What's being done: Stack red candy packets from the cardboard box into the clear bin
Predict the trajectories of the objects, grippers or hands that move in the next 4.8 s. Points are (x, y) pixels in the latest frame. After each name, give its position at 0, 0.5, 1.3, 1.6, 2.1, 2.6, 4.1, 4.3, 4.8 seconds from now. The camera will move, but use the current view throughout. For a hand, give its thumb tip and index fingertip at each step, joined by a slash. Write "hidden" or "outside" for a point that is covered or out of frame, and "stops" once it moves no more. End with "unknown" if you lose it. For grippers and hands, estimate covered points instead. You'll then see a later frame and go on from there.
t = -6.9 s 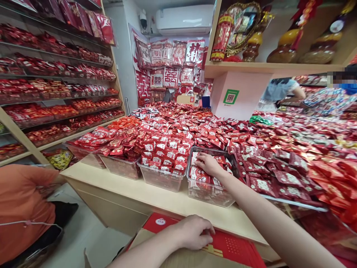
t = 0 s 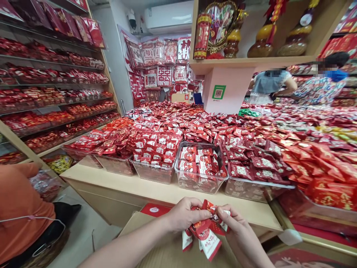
bunch of red and white candy packets: (202, 232) (193, 239) (191, 242) (190, 241) (191, 241) (190, 237) (196, 242) (196, 239) (194, 240)
red and white candy packet: (218, 214) (208, 217) (198, 157) (193, 156) (191, 161) (187, 163) hidden hidden hidden
red and white candy packet: hidden hidden hidden hidden hidden hidden (203, 199) (195, 163) (189, 165)
left hand: (210, 214)/(210, 216) (205, 224)/(206, 225) (202, 223)/(198, 220) (202, 223)/(198, 220) (202, 222)/(198, 220) (199, 213)/(198, 214) (201, 226)/(200, 218) stops
right hand: (221, 210)/(220, 217) (207, 221)/(205, 215) (196, 153)/(201, 154) (190, 159)/(195, 156) (191, 159)/(195, 158) (193, 225)/(196, 217) (209, 195)/(208, 197) (202, 164)/(199, 164) (191, 165)/(188, 167)

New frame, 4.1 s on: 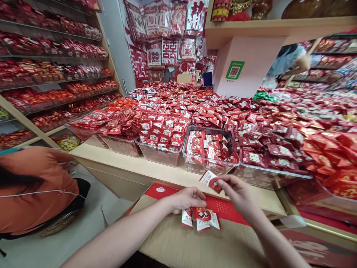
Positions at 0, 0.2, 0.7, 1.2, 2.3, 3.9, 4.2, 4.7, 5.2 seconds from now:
bunch of red and white candy packets: (201, 218) (201, 216) (199, 216) (200, 216) (200, 217) hidden (194, 212) (195, 214) (193, 213)
red and white candy packet: (211, 181) (205, 146) (196, 148) (195, 146) (193, 143) stops
left hand: (207, 205)/(205, 198) (207, 204)/(204, 198) (206, 204)/(203, 198) (206, 204)/(203, 197) (206, 203)/(203, 198) (202, 205)/(201, 198) (205, 208)/(206, 201) (206, 208)/(206, 199) (205, 195)/(203, 193)
right hand: (218, 178)/(216, 179) (212, 147)/(208, 147) (198, 148)/(194, 150) (197, 146)/(194, 147) (195, 147)/(190, 147) (200, 163)/(194, 162) (203, 214)/(196, 196) (206, 207)/(203, 201) (213, 197)/(207, 194)

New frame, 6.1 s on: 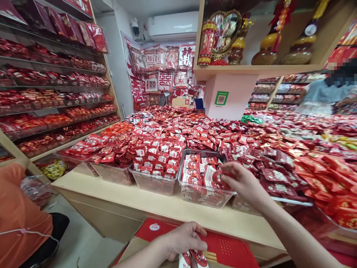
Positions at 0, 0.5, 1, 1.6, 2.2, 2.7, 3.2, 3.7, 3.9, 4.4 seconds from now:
bunch of red and white candy packets: (193, 260) hidden hidden hidden (189, 262) (192, 236) (193, 236) (190, 244) hidden hidden
red and white candy packet: (215, 177) (195, 157) (192, 160) (192, 158) (194, 158) (194, 158) (194, 158) (194, 158) (194, 158) hidden
red and white candy packet: hidden hidden hidden hidden hidden (204, 232) (201, 226) (203, 227) (208, 229) (205, 162)
red and white candy packet: hidden hidden hidden hidden hidden (187, 245) (188, 249) (183, 259) (182, 256) (178, 249)
left hand: (209, 250)/(205, 236) (209, 250)/(207, 240) (207, 250)/(207, 241) (205, 254)/(203, 237) (204, 256)/(202, 235) (203, 220)/(200, 213) (200, 215)/(200, 220) (209, 235)/(204, 226) (208, 235)/(203, 230) (198, 221)/(196, 219)
right hand: (221, 178)/(220, 172) (196, 155)/(200, 152) (189, 159)/(196, 158) (194, 154)/(197, 158) outside/(199, 250) (206, 237)/(205, 229) (208, 224)/(212, 235) (207, 230)/(204, 224) (209, 233)/(209, 230) (206, 163)/(210, 164)

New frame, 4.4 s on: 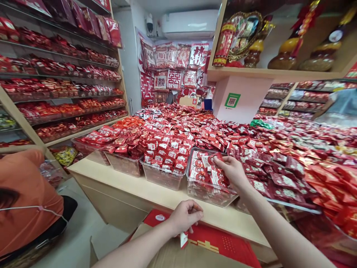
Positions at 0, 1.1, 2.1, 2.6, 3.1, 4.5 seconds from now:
red and white candy packet: (215, 159) (202, 160) (200, 159) stops
red and white candy packet: (184, 237) (183, 241) (183, 243) (183, 241) (183, 242) (200, 204)
left hand: (205, 214)/(201, 212) (203, 220)/(203, 218) (202, 221)/(203, 219) (202, 221)/(203, 219) (201, 221)/(202, 219) (201, 201)/(199, 198)
right hand: (215, 160)/(219, 162) (201, 158)/(205, 159) (202, 157)/(205, 157) (201, 158)/(203, 162) (198, 161)/(201, 161) (207, 207)/(205, 214)

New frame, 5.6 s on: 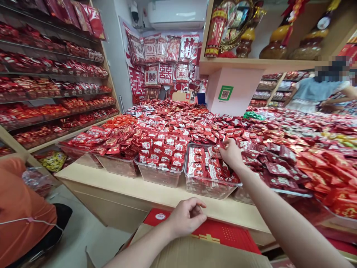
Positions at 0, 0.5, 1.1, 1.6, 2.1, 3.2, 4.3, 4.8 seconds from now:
red and white candy packet: (218, 150) (213, 153) (212, 154) (213, 154) (212, 153) (211, 152) (214, 153) (214, 153)
left hand: (205, 214)/(205, 206) (207, 227)/(212, 223) (207, 229)/(211, 226) (206, 230)/(210, 227) (206, 232)/(210, 229) (205, 235)/(208, 231) (208, 237)/(209, 231) (208, 237)/(209, 231)
right hand: (221, 147)/(222, 144) (216, 152)/(216, 153) (216, 152)/(216, 152) (216, 152)/(217, 151) (212, 152)/(215, 152) (211, 153)/(212, 152) (216, 169)/(214, 169) unknown

